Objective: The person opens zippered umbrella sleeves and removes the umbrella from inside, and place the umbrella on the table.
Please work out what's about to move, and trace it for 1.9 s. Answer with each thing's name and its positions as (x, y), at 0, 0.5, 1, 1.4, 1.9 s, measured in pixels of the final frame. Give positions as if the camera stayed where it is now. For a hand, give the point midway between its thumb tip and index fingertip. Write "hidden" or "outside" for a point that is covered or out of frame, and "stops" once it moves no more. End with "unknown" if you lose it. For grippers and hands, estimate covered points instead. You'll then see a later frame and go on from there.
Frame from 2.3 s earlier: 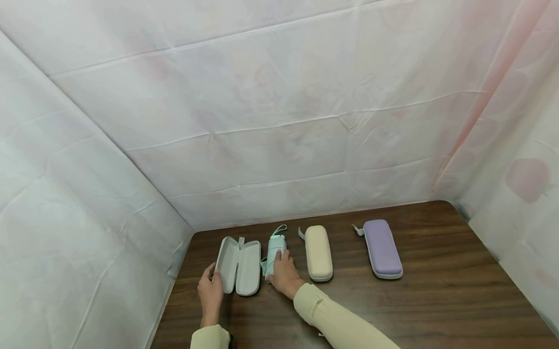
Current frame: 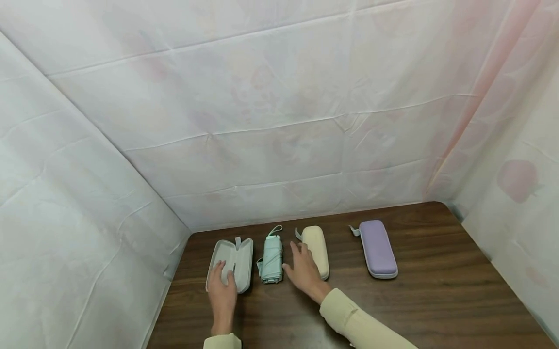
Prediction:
left hand: (224, 269) (265, 267) (297, 268) (312, 266) (322, 267)
right hand: (286, 255) (295, 248) (306, 246) (313, 243) (318, 239)

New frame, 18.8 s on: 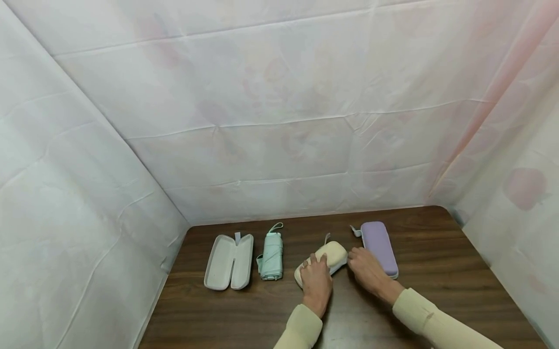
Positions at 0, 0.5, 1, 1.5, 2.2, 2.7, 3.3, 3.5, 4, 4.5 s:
right hand: (355, 267) (348, 273) (348, 272) (347, 268) (344, 272) (342, 274) (336, 285) (336, 286) (337, 291) (344, 291)

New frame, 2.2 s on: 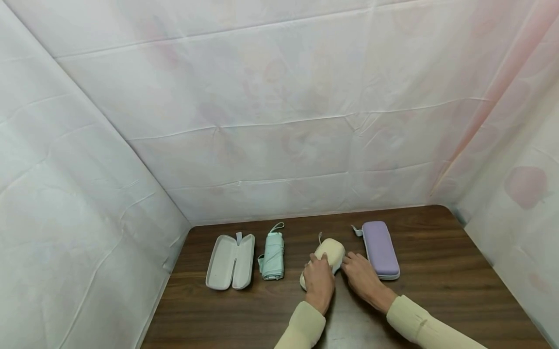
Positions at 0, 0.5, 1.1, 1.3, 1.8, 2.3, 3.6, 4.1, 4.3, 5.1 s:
left hand: (328, 263) (328, 262) (327, 260) (327, 260) (327, 260) (329, 263) (337, 273) stops
right hand: (345, 271) (343, 274) (337, 285) (337, 285) (338, 291) (345, 291) (352, 286) (353, 286) (354, 286) (356, 292)

